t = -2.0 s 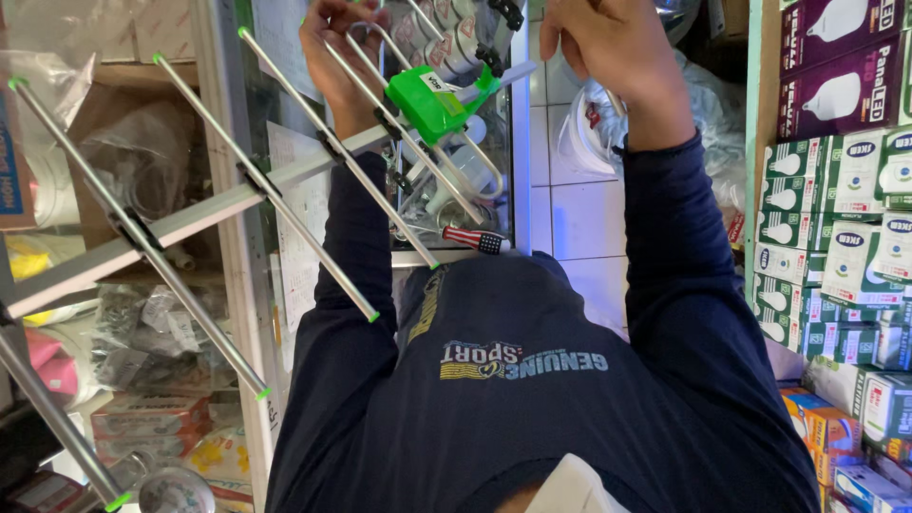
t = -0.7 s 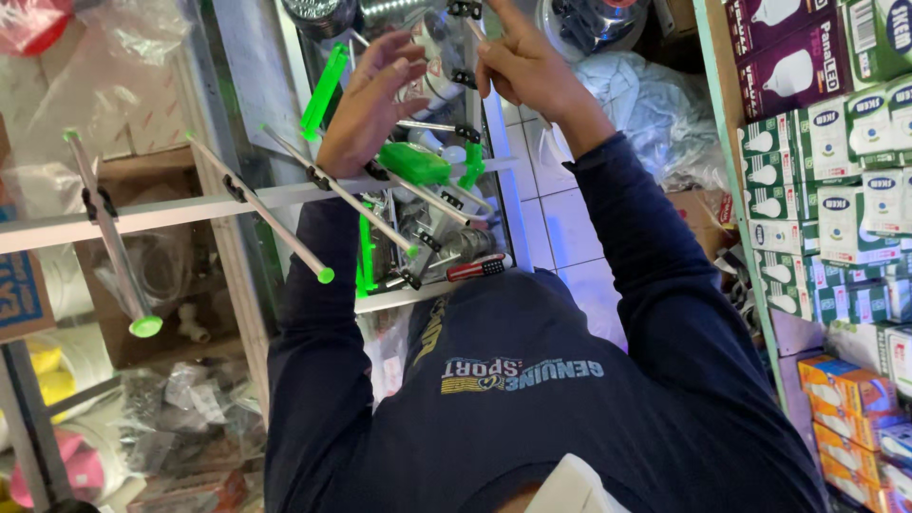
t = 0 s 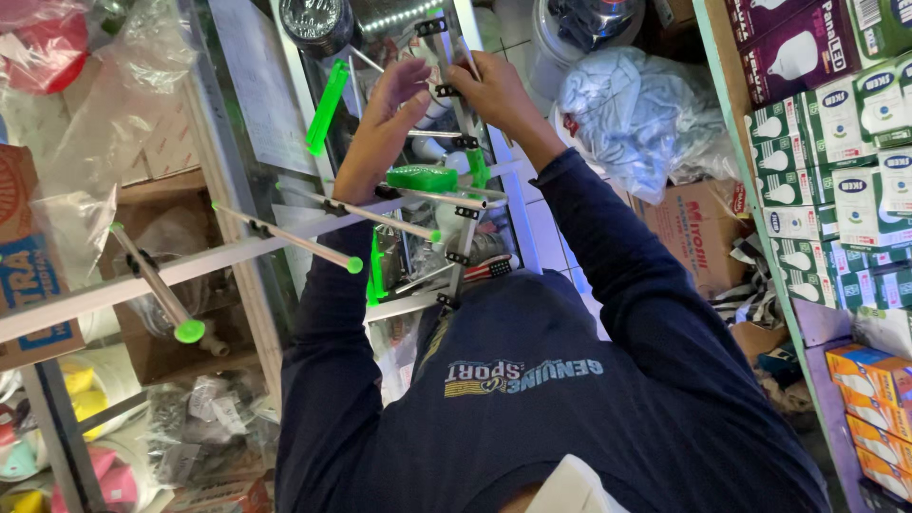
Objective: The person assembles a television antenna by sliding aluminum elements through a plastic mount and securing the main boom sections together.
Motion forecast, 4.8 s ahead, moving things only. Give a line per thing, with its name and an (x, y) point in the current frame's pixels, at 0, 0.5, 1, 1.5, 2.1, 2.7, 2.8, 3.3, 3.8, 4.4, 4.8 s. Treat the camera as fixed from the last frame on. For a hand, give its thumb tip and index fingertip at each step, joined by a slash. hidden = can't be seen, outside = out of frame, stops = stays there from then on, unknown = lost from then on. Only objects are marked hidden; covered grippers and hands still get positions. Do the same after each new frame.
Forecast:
TV antenna with green plastic fittings: (342, 217) (341, 220) (349, 220) (359, 237) (354, 244) (353, 244) (353, 244) (354, 248) (361, 252) stops
short aluminum rod: (469, 60) (463, 58) (469, 49) (467, 59) (486, 53) (485, 48) (484, 46) (469, 48) (473, 51) (456, 50) (445, 41)
left hand: (424, 99)/(421, 64) (422, 88)/(405, 52) (445, 81)/(443, 40) (457, 76)/(460, 45) (451, 89)/(451, 49) (452, 86)/(438, 29) (450, 90)/(440, 28) (447, 99)/(430, 38) (444, 87)/(425, 40) (450, 93)/(435, 53) (451, 96)/(407, 20)
right hand: (451, 72)/(454, 78) (448, 64)/(456, 73) (455, 56)/(450, 56) (458, 70)/(458, 45) (503, 72)/(497, 46) (502, 65)/(499, 46) (502, 66)/(499, 47) (488, 64)/(493, 60) (501, 73)/(501, 60) (482, 68)/(483, 53) (493, 74)/(471, 43)

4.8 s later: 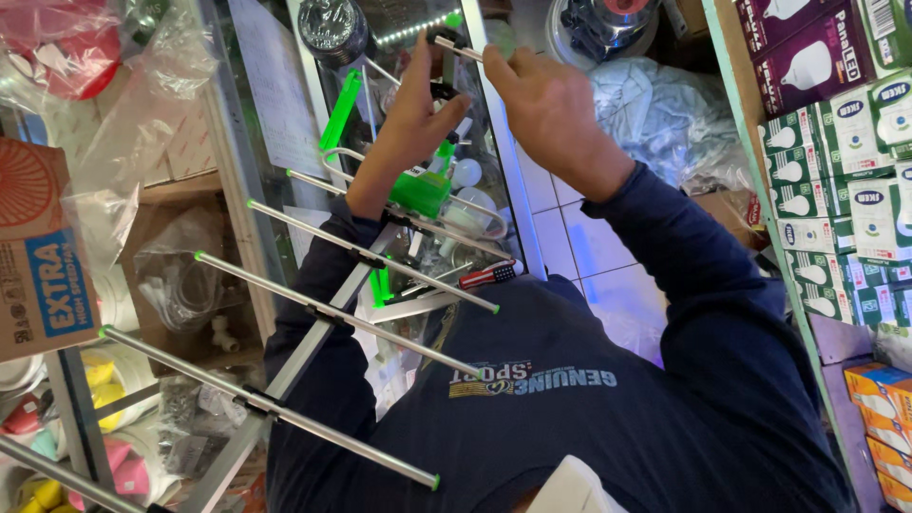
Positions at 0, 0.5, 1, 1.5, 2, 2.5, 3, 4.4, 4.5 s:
short aluminum rod: (462, 50) (457, 55) (454, 56) (446, 54) (447, 56) (455, 65) stops
left hand: (466, 103)/(425, 29) (468, 111)/(423, 41) (465, 108)/(439, 53) (459, 108)/(438, 51) (457, 109)/(430, 50) (461, 107)/(445, 60) (464, 110)/(449, 60) (443, 82)/(443, 69) (445, 81)/(444, 71)
right hand: (509, 82)/(487, 52) (496, 85)/(482, 60) (495, 85)/(483, 64) (486, 83)/(472, 55) (484, 72)/(483, 56) (495, 93)/(484, 60) (488, 92)/(481, 60) (487, 78)/(481, 60) (488, 75)/(485, 61)

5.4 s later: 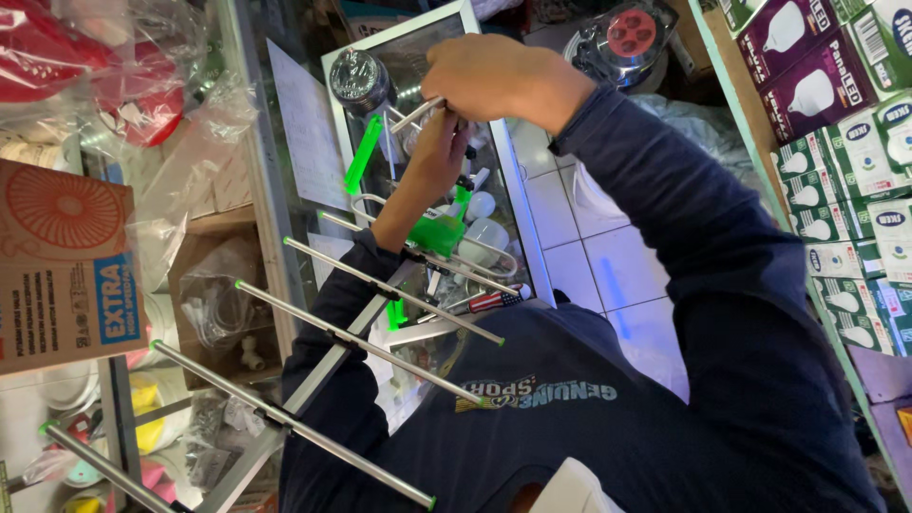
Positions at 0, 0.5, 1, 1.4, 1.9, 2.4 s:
left hand: (468, 129)/(465, 116) (480, 135)/(481, 105) (488, 142)/(489, 113) (483, 147)/(486, 132) (491, 150)/(497, 132) (506, 140)/(505, 107)
right hand: (458, 108)/(448, 103) (471, 105)/(462, 93) (474, 113)/(463, 98) (476, 129)/(460, 97) (456, 135)/(445, 116) (412, 316)/(366, 291)

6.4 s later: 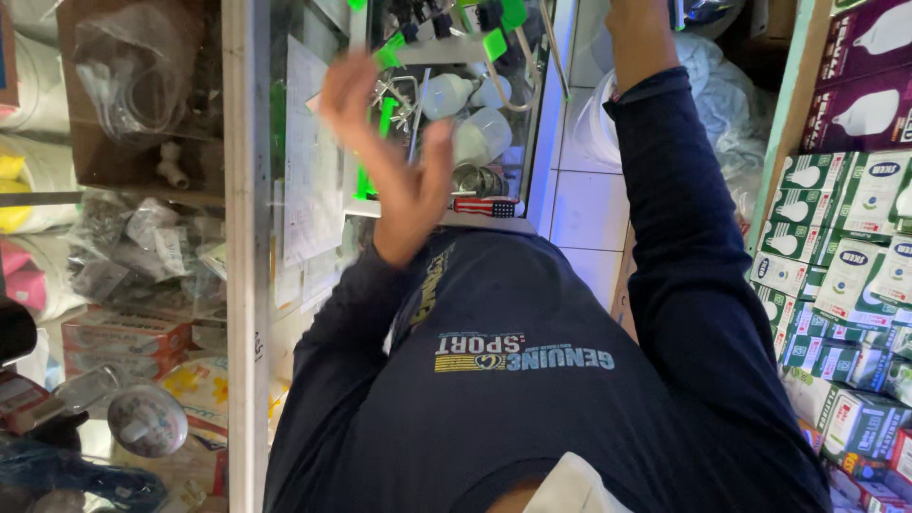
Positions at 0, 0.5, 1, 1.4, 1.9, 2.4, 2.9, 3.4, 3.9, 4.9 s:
short aluminum rod: hidden outside outside outside outside outside outside outside outside (571, 12)
left hand: (443, 124)/(379, 71) outside outside outside outside outside outside outside outside outside

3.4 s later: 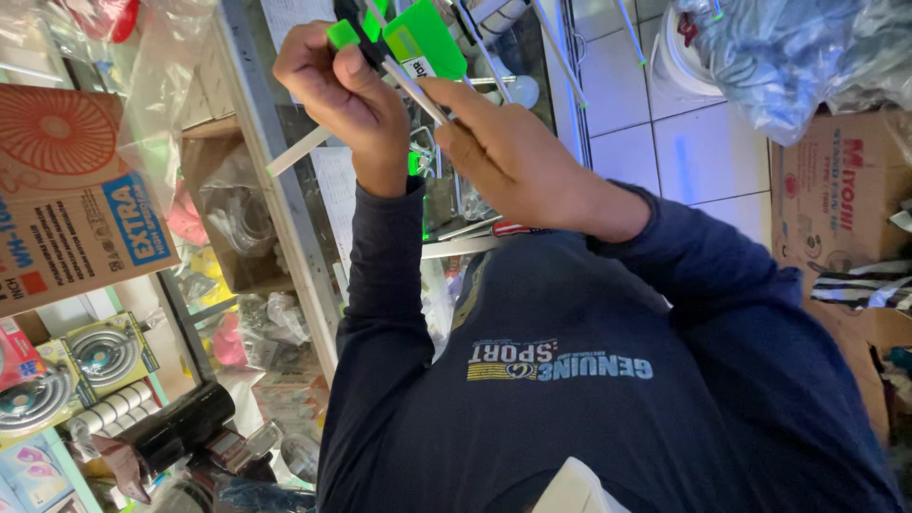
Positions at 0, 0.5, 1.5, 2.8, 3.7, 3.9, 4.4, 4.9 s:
TV antenna with green plastic fittings: (425, 43) (429, 28) (419, 45) (420, 44) (408, 34) stops
short aluminum rod: (416, 91) (424, 85) (440, 101) (489, 109) (461, 107) (477, 115) (487, 120) (483, 137)
left hand: (343, 49)/(322, 33) (368, 80)/(345, 58) (366, 87)/(365, 67) (421, 98)/(426, 113) (388, 106)/(420, 102) (401, 103)/(417, 118) (422, 120)/(439, 114) (400, 132)/(428, 127)
right hand: (442, 137)/(424, 77) (441, 117)/(422, 110) (461, 139)/(455, 95) (503, 134)/(503, 115) (485, 136)/(481, 115) (498, 132)/(492, 144) (505, 125)/(507, 152) (503, 161)/(496, 159)

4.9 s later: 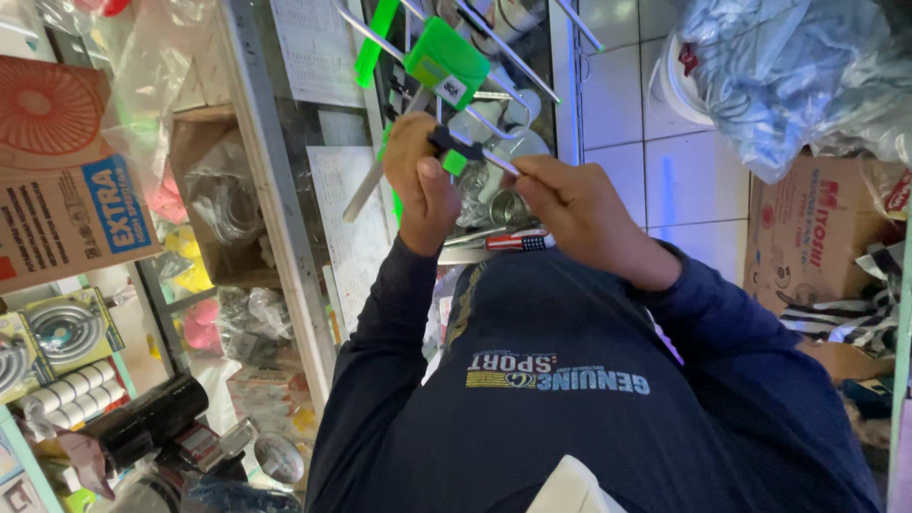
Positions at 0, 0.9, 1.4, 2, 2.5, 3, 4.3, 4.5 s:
TV antenna with green plastic fittings: (446, 63) (450, 74) (450, 80) (440, 79) (441, 82) (442, 77) (444, 77) (452, 81)
short aluminum rod: (500, 162) (512, 177) (518, 179) (521, 181) (515, 175) (519, 171) (507, 179) (518, 184)
left hand: (427, 156)/(449, 150) (448, 166)/(457, 168) (456, 179)/(470, 170) (446, 171)/(458, 171) (448, 171)/(457, 174) (447, 167)/(458, 168) (432, 185)/(455, 160) (434, 177)/(456, 164)
right hand: (519, 188)/(511, 185) (518, 196)/(513, 183) (532, 188)/(527, 204) (544, 195)/(536, 212) (538, 181)/(542, 210) (539, 188)/(534, 191) (533, 201)/(529, 179) (536, 206)/(536, 189)

